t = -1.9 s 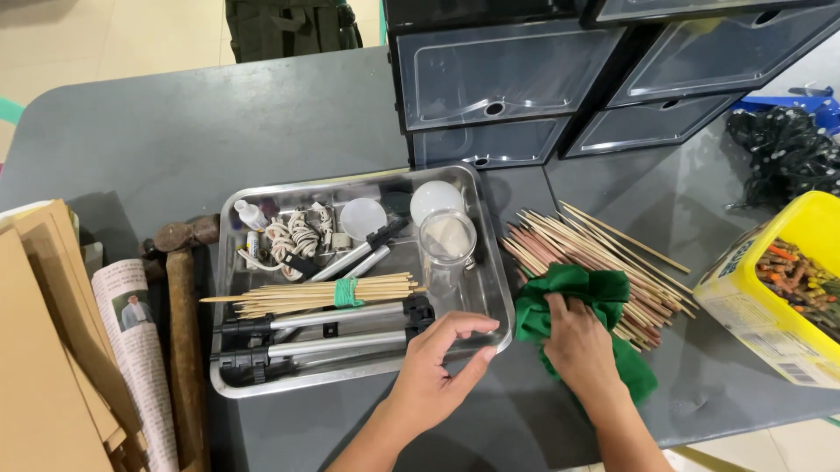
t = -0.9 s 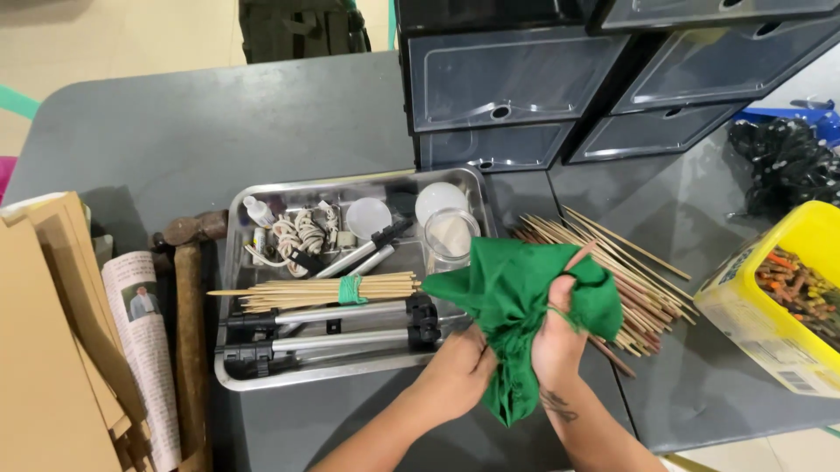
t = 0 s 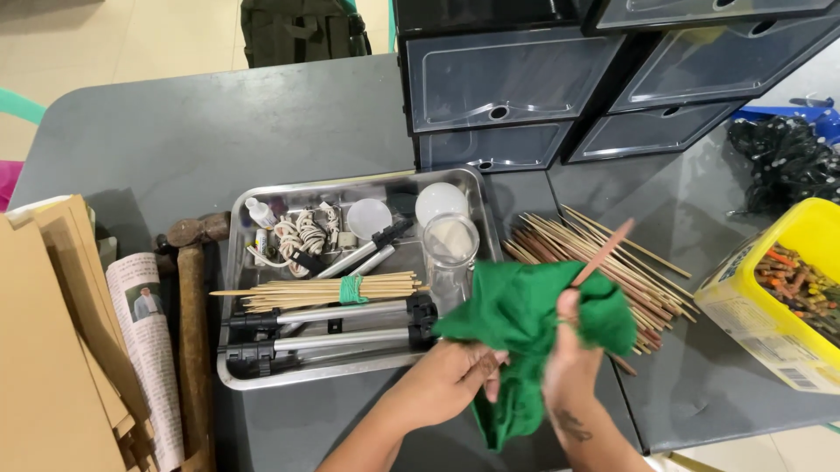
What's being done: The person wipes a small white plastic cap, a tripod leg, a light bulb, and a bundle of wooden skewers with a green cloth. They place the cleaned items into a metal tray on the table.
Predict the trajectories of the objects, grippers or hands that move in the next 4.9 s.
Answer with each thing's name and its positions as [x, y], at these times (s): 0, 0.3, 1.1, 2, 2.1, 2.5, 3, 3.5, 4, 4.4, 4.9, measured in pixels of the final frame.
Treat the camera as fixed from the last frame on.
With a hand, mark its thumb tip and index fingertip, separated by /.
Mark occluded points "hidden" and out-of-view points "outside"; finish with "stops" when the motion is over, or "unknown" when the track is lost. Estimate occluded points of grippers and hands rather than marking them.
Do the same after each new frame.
green cloth: [528, 325] [545, 343] [549, 361] [625, 349] [611, 348] [600, 334] [610, 329] [585, 285] [537, 295] [553, 286] [568, 330]
reddish-brown wooden stick: [567, 291] [557, 304] hidden [451, 221] [437, 243] stops
reddish-brown wooden stick: hidden hidden hidden hidden hidden hidden [586, 254] [531, 241] [505, 253] [513, 270] [522, 288]
left hand: [494, 356]/[489, 375] [494, 340]/[474, 278] [529, 362]/[533, 351] [447, 227]/[431, 185] [441, 254]/[424, 216] [482, 314]/[483, 295] [506, 305]/[512, 292] [522, 260]/[528, 233] [524, 266]/[528, 224] [518, 271]/[545, 266] [551, 305]/[565, 293]
right hand: [574, 303]/[556, 302] [560, 309]/[564, 316] [544, 351]/[547, 338] [635, 318]/[653, 297] [607, 320]/[624, 282] [588, 304]/[597, 281] [614, 298]/[615, 265] [603, 254]/[623, 228] [519, 264]/[544, 202] [531, 290]/[616, 231] [555, 322]/[561, 273]

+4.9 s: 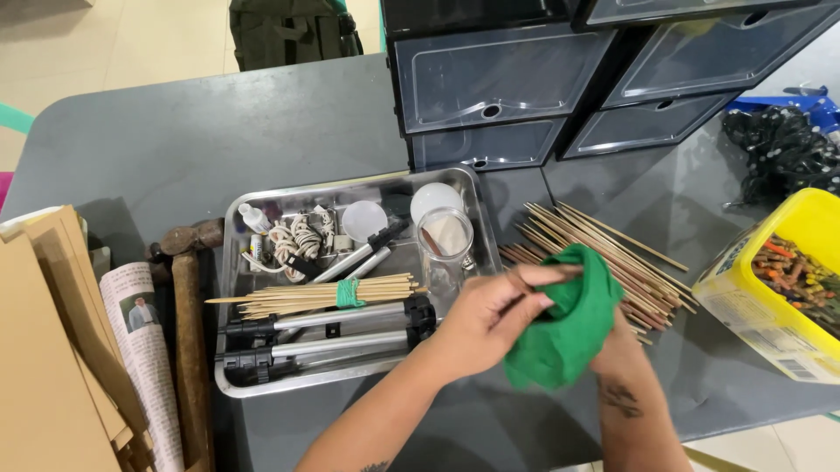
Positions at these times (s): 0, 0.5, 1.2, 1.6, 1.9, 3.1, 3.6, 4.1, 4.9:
green cloth: [567, 325] [613, 269] [557, 304] [555, 323] [637, 328] [580, 273] [545, 275] [563, 259] [573, 252]
reddish-brown wooden stick: [520, 285] [478, 275] [520, 277] [513, 288] [558, 294] hidden hidden hidden hidden
left hand: [548, 301]/[561, 289] [468, 267]/[500, 231] [545, 299]/[574, 264] [504, 287]/[521, 281] [553, 324]/[557, 281] [511, 301]/[505, 267] [509, 308]/[512, 282] [514, 309]/[519, 285] [507, 307]/[512, 285]
right hand: [554, 318]/[559, 268] [640, 276]/[631, 251] [533, 316]/[536, 300] [569, 334]/[546, 305] [611, 332]/[615, 277] [604, 296]/[603, 259] [554, 295]/[561, 265] [571, 277]/[581, 253] [566, 278]/[583, 252]

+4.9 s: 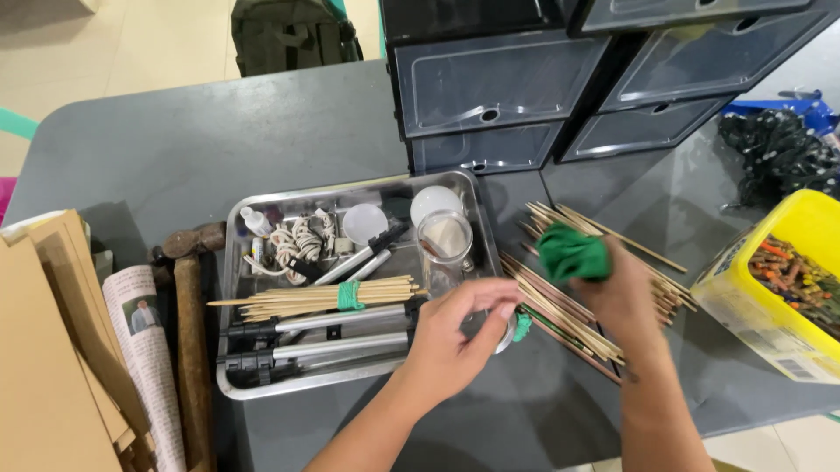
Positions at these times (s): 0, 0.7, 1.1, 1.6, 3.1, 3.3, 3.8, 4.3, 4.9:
green cloth: [572, 254] [587, 260] [737, 243] [564, 305] [564, 262] [544, 269] [613, 250] [579, 261] [633, 249]
reddish-brown wooden stick: [538, 233] [544, 299] [543, 276] [488, 292] [453, 237] [464, 247] hidden hidden hidden
reddish-brown wooden stick: hidden hidden hidden hidden hidden hidden [581, 237] [532, 266] [537, 309]
left hand: [507, 310]/[512, 289] [535, 315]/[539, 298] [518, 323]/[524, 313] [492, 299]/[487, 281] [440, 271]/[432, 246] [458, 295]/[452, 277] [507, 296]/[510, 280] [517, 322]/[505, 321] [517, 336]/[523, 327]
right hand: [565, 280]/[582, 254] [580, 271]/[602, 250] [722, 228]/[692, 245] [555, 307]/[543, 290] [585, 296]/[590, 247] [557, 292]/[562, 256] [578, 267]/[592, 241] [548, 269]/[566, 231] [616, 246]/[613, 231]

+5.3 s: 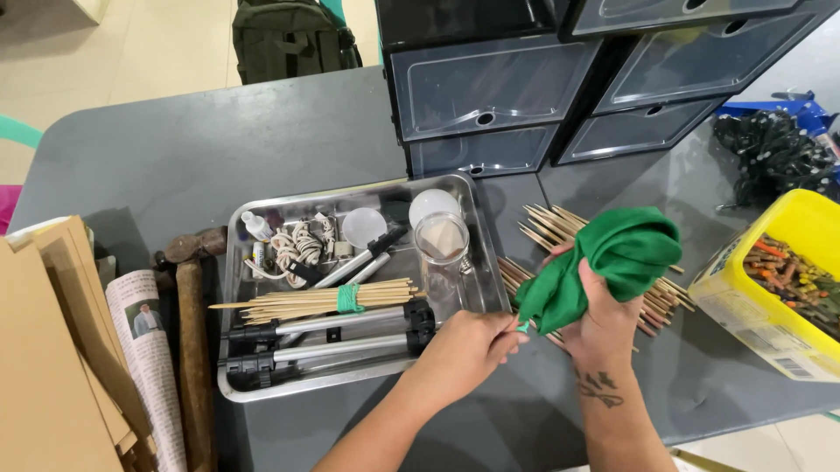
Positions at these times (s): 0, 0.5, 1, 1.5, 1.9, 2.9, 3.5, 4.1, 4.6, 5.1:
green cloth: [609, 260] [584, 272] [514, 343] [624, 307] [570, 270] [613, 272] [600, 266] [645, 258] [536, 316] [640, 296]
reddish-brown wooden stick: [528, 319] [557, 255] [458, 320] [438, 238] [463, 240] hidden hidden hidden hidden hidden
reddish-brown wooden stick: hidden hidden hidden hidden hidden [586, 252] [546, 303] [573, 260] [479, 278] [429, 236]
left hand: [517, 338]/[512, 338] [516, 334]/[522, 350] [494, 304]/[497, 303] [431, 228]/[425, 190] [470, 292]/[473, 274] [555, 306]/[549, 291] [535, 321]/[552, 308] [534, 315]/[547, 313] [500, 294]/[495, 277] [429, 229]/[411, 181]
right hand: [583, 262]/[583, 238] [552, 286]/[551, 254] [508, 348]/[507, 332] [614, 321]/[614, 306] [592, 303]/[591, 263] [578, 276]/[596, 253] [577, 278]/[592, 251] [658, 256]/[662, 237] [525, 332]/[523, 300] [611, 304]/[629, 280]

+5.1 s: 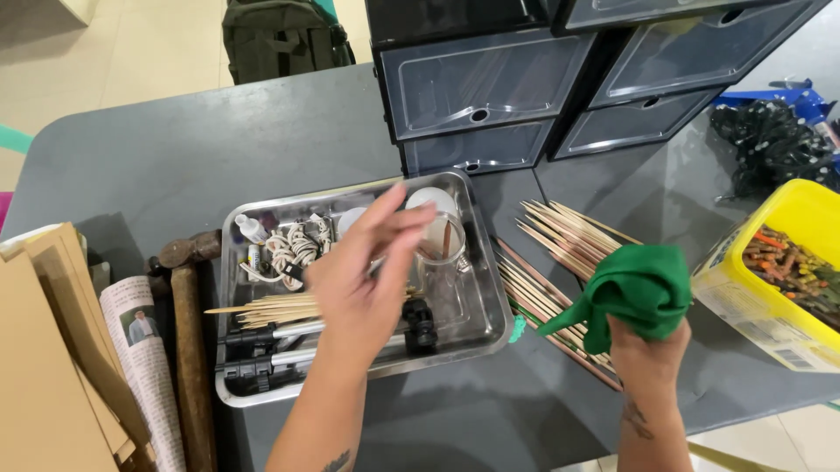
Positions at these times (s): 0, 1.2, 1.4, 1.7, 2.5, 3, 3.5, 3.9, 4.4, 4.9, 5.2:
green cloth: [633, 292] [561, 269] [550, 289] [628, 262] [571, 330] [622, 284] [648, 248] [587, 255] [602, 247] [585, 255] [591, 254]
reddish-brown wooden stick: hidden [522, 239] [526, 247] [546, 275] [526, 280] [385, 225] [435, 237] hidden hidden hidden hidden
left hand: [418, 229]/[398, 181] [521, 297]/[525, 276] [519, 290]/[521, 268] [520, 298]/[526, 280] [524, 315]/[533, 294] [420, 253]/[398, 229] [439, 238]/[417, 196] [448, 283]/[437, 259] [493, 299]/[491, 278] [500, 306]/[504, 288] [508, 308]/[512, 294]
right hand: [604, 301]/[621, 277] [543, 296]/[550, 268] [520, 307]/[526, 285] [607, 265]/[612, 242] [532, 309]/[538, 280] [612, 292]/[623, 272] [662, 275]/[685, 239] [600, 284]/[609, 255] [600, 271]/[623, 242] [579, 275]/[603, 250] [591, 274]/[607, 252]

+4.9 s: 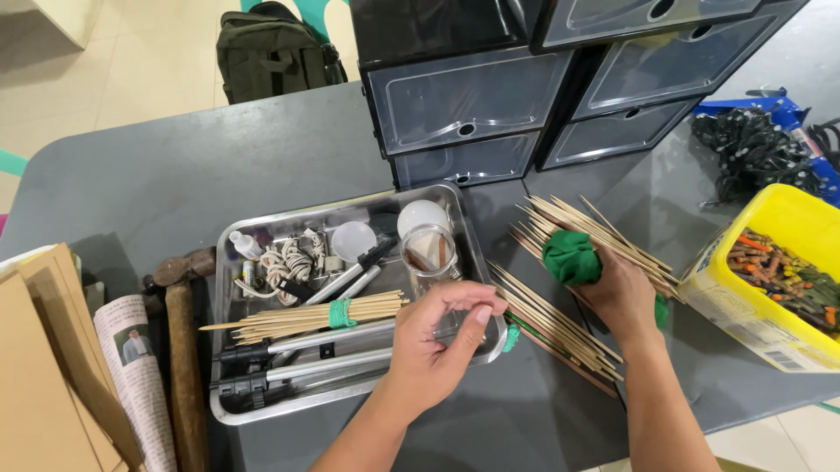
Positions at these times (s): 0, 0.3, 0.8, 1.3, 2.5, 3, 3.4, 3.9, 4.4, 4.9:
green cloth: [574, 258] [579, 257] [602, 279] [579, 251] [521, 323] [578, 304] [605, 260] [589, 270] [554, 303] [543, 291]
reddish-brown wooden stick: hidden hidden [559, 268] [533, 322] hidden [377, 256] [422, 242] hidden hidden hidden
reddish-brown wooden stick: hidden hidden hidden hidden hidden hidden hidden hidden [553, 286] [536, 272]
left hand: [486, 310]/[488, 291] [493, 311]/[497, 298] [561, 330]/[552, 315] [527, 331]/[534, 328] [519, 303]/[524, 282] [316, 269]/[322, 249] [420, 249]/[416, 221] [479, 290]/[486, 274] [520, 332]/[518, 324] [510, 332]/[516, 322]
right hand: [569, 278]/[591, 252] [580, 276]/[595, 255] [567, 290]/[592, 249] [581, 258]/[569, 240] [499, 322]/[506, 317] [558, 307]/[571, 315] [593, 270]/[601, 251] [577, 294]/[601, 273] [537, 295]/[543, 274] [547, 276]/[535, 264]

